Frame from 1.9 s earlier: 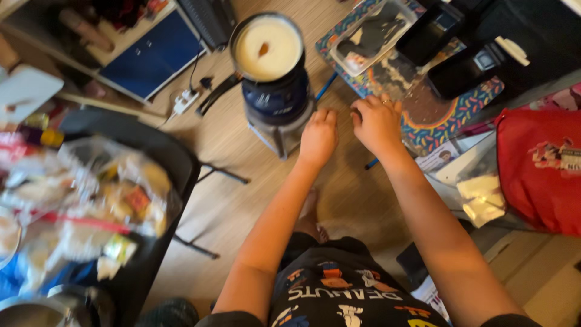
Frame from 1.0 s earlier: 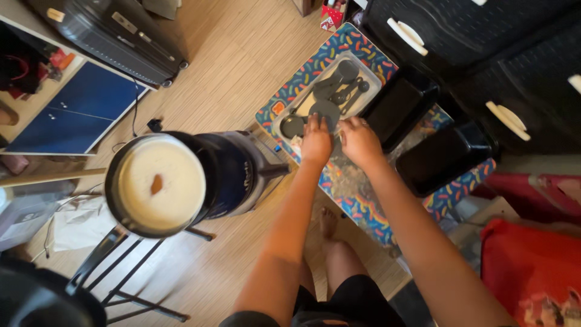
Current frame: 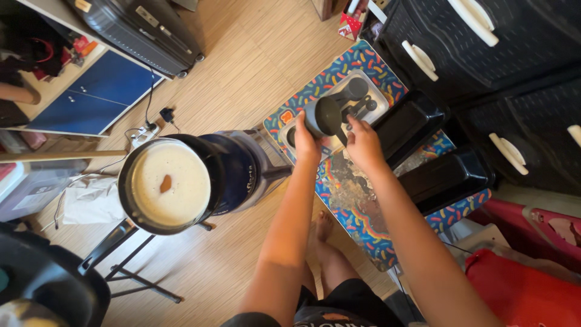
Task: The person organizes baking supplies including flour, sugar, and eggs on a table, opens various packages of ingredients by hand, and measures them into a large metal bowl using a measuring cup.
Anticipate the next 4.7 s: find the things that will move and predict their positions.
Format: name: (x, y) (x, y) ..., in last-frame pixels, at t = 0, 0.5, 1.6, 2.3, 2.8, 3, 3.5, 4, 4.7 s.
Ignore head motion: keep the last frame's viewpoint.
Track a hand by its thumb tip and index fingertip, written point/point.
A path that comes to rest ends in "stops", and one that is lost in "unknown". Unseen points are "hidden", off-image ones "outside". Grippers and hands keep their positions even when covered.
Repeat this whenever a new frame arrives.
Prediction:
large gray measuring cup: (325, 116) (330, 114) (199, 251) outside outside outside outside outside (22, 323)
left hand: (300, 111)/(314, 111) (302, 114)/(313, 122) (251, 157)/(250, 144) (77, 316)/(87, 293) (102, 326)/(97, 321) outside (96, 306)/(89, 298) (127, 251)/(104, 240) (142, 231)/(130, 220)
right hand: (351, 132)/(349, 115) (350, 129)/(349, 130) (293, 161)/(300, 154) (99, 295)/(111, 280) (81, 325)/(88, 297) (89, 303)/(91, 281) (115, 278)/(126, 259) (135, 218)/(146, 208) (142, 209)/(145, 198)

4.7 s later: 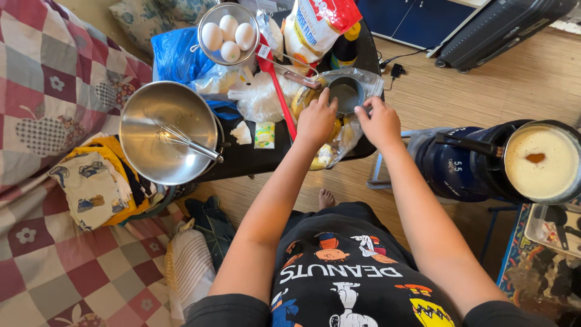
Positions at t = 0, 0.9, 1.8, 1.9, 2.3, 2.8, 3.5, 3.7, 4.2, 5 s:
large gray measuring cup: (345, 95) (282, 83) (263, 86) stops
Equal refined sugar bag: (218, 82) (218, 82) (218, 82) (218, 82) (240, 75) (258, 73) (269, 34) (271, 31) (318, 45) (318, 54)
left hand: (328, 114)/(333, 99) (284, 104)/(279, 84) (244, 92)/(248, 83) (243, 92)/(246, 84) (242, 90)/(242, 87) (242, 73)/(245, 74) (240, 18)/(236, 14) (242, 20)/(236, 16) (274, 43)/(271, 39) (274, 77)/(272, 77)
right hand: (357, 109)/(366, 107) (310, 91)/(319, 85) (266, 91)/(267, 87) (256, 94)/(252, 83) (253, 91)/(251, 82) (277, 78)/(269, 60) (285, 66)/(287, 57) (289, 66)/(287, 59) (335, 62)/(342, 50) (355, 48)/(360, 40)

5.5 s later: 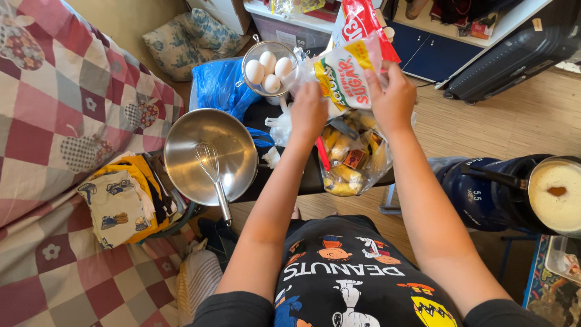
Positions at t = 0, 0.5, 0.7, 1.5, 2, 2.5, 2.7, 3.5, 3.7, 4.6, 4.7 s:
Equal refined sugar bag: (340, 77) (327, 67) (321, 70) (333, 77) (338, 74) (340, 73) (339, 75) (354, 69) (349, 65) (360, 66) (360, 64)
left hand: (325, 99)/(319, 90) (319, 105)/(320, 99) (308, 101)/(311, 98) (300, 101)/(295, 90) (347, 119)/(333, 113) (340, 115)/(334, 113) (340, 115)/(333, 113) (308, 106)/(308, 96) (309, 108)/(310, 100) (307, 100)/(304, 99) (305, 100)/(303, 100)
right hand: (367, 71)/(379, 67) (342, 59)/(357, 54) (343, 55)/(358, 61) (340, 81)/(362, 83) (347, 83)/(361, 74) (373, 90)/(372, 82) (384, 100)/(380, 101) (347, 107)/(348, 102) (353, 97)/(347, 92) (364, 95)/(355, 93) (366, 95)/(358, 91)

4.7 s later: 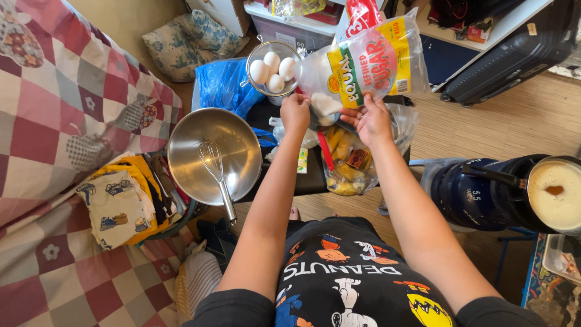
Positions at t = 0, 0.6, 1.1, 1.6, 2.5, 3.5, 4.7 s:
right hand: (369, 95)/(361, 92) (366, 92)/(361, 89) (363, 87)/(360, 86) (364, 86)/(360, 84) (368, 82)/(362, 83) (368, 85)/(363, 84) (361, 95)/(358, 93)

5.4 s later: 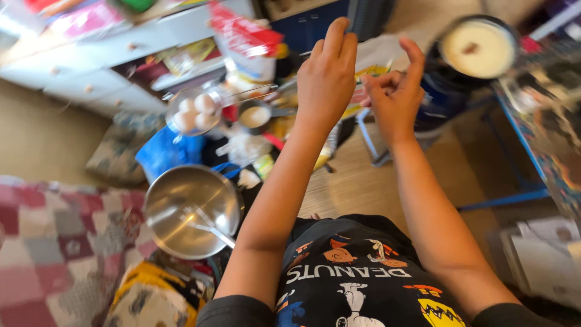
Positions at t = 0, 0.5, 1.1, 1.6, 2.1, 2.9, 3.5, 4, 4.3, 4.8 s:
Equal refined sugar bag: (372, 73) outside outside (531, 96) (526, 95) (528, 102) (528, 102) (528, 102) hidden hidden
left hand: (346, 58)/(349, 42) (571, 106)/outside (532, 125)/(550, 96) (486, 119)/(505, 102) (458, 121)/(461, 116) (491, 108)/(498, 98) (524, 99)/(534, 85) (448, 118)/(450, 104) (371, 133)/(370, 121) (242, 159)/(242, 147)
right hand: (365, 77)/(402, 42) (570, 101)/outside outside (524, 123)/(523, 115) (512, 124)/(516, 111) (499, 120)/(500, 106) (539, 102)/(539, 87) (455, 118)/(453, 105) (381, 133)/(378, 122) (260, 155)/(254, 145)

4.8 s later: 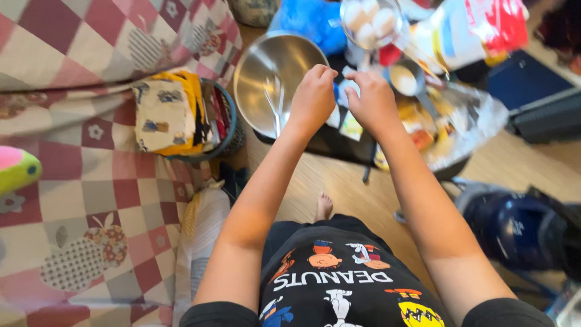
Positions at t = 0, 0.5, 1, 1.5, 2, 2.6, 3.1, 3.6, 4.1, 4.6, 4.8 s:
blue plastic bag: (309, 22) (309, 22) (297, 51) (302, 63) (296, 62) (292, 66) (294, 64) (294, 67) (296, 65) (295, 66) (296, 72)
left hand: (329, 84)/(336, 72) (283, 68)/(283, 61) (284, 70)/(283, 75) (290, 84)/(291, 78) (285, 89)/(282, 77) (274, 62)/(270, 61) (277, 44)/(270, 44) (268, 42)/(265, 46) (280, 36)/(278, 39) (274, 40)/(272, 42) (275, 39)/(273, 40)
right hand: (348, 89)/(348, 77) (309, 77)/(303, 67) (309, 62)/(307, 61) (308, 87)/(311, 81) (295, 65)/(290, 55) (287, 62)/(282, 54) (284, 33)/(284, 30) (282, 37)/(286, 32) (287, 35)/(284, 31) (282, 35)/(282, 32) (278, 43)/(280, 38)

